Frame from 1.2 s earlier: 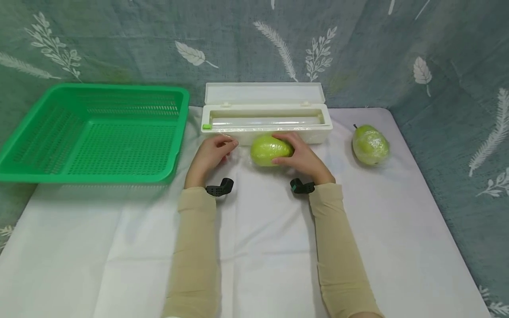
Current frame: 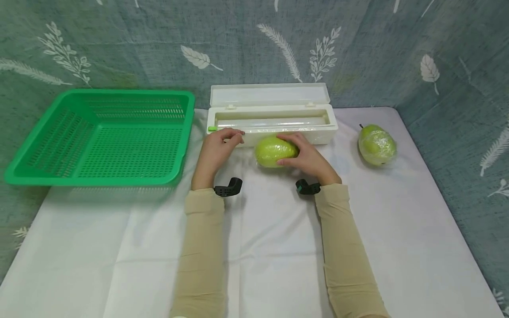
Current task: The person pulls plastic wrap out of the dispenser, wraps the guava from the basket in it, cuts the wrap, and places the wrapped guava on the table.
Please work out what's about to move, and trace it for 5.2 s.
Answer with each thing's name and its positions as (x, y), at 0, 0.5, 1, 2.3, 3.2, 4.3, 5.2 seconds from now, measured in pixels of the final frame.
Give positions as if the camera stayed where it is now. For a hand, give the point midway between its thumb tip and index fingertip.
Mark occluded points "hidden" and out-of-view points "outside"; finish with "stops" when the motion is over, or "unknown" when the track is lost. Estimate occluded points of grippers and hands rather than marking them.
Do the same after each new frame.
left hand: (232, 138) (237, 136) (239, 136) (267, 145) (268, 140) (258, 145) (265, 150)
right hand: (268, 149) (267, 149) (267, 149) (269, 147) (268, 145) (267, 146) (276, 143)

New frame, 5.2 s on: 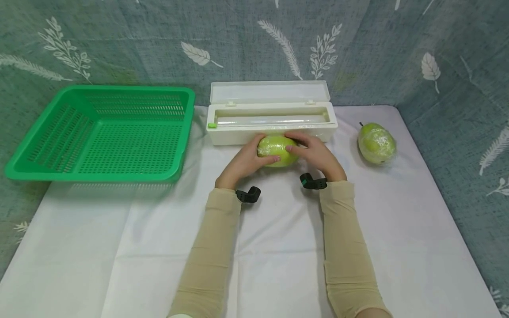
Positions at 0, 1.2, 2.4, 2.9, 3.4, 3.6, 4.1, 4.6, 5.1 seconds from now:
right hand: (275, 141) (302, 135) (281, 134) (271, 144) (264, 145) (264, 147) (267, 140) (264, 138) (287, 129)

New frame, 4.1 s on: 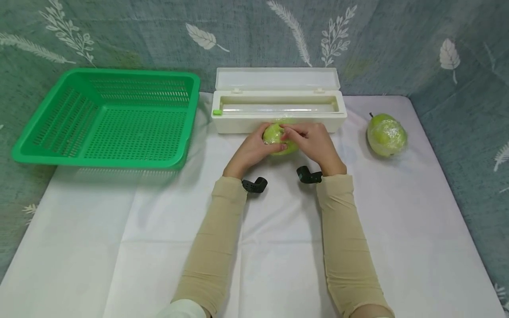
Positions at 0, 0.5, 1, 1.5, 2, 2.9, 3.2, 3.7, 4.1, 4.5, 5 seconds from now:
green guava in plastic wrap: (278, 138) (277, 137) (286, 139) (287, 143) (286, 148) (283, 145) (281, 144) (286, 143) (288, 142) stops
right hand: (273, 131) (271, 128) (294, 119) (284, 125) (274, 129) (273, 129) (270, 130) (290, 124) (300, 115) (299, 117) (299, 123)

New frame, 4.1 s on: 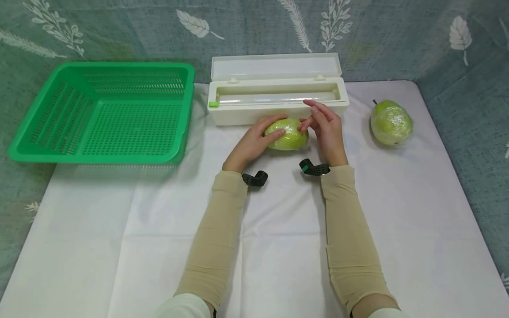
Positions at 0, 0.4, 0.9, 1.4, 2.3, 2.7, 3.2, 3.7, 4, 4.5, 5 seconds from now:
left hand: (276, 124) (277, 124) (278, 129) (275, 129) (271, 128) (270, 128) (270, 130) (269, 131) (270, 131) (276, 130) (282, 132)
right hand: (299, 106) (298, 108) (298, 114) (296, 127) (295, 126) (294, 125) (294, 125) (293, 125) (294, 126) (296, 121) (296, 120)

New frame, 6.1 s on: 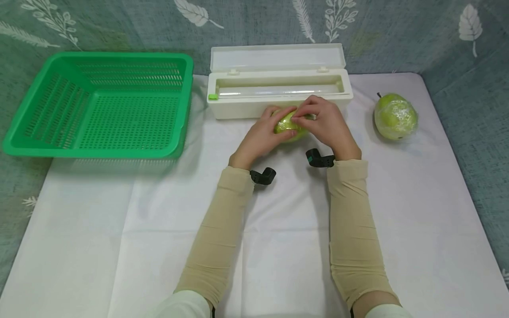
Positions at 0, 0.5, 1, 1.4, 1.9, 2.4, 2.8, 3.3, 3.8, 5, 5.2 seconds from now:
left hand: (287, 120) (285, 117) (285, 120) (274, 120) (257, 128) (258, 135) (257, 133) stops

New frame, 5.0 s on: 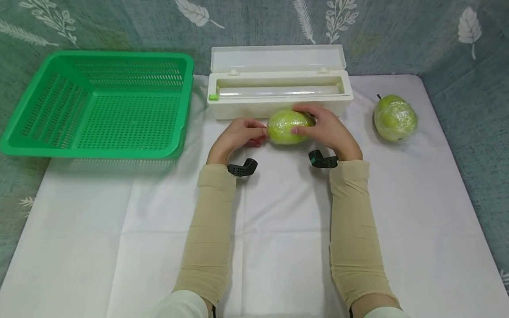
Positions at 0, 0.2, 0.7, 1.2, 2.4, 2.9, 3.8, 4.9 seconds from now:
left hand: (257, 132) (257, 132) (257, 131) (258, 131) (256, 135) (258, 144) (258, 136) (259, 134)

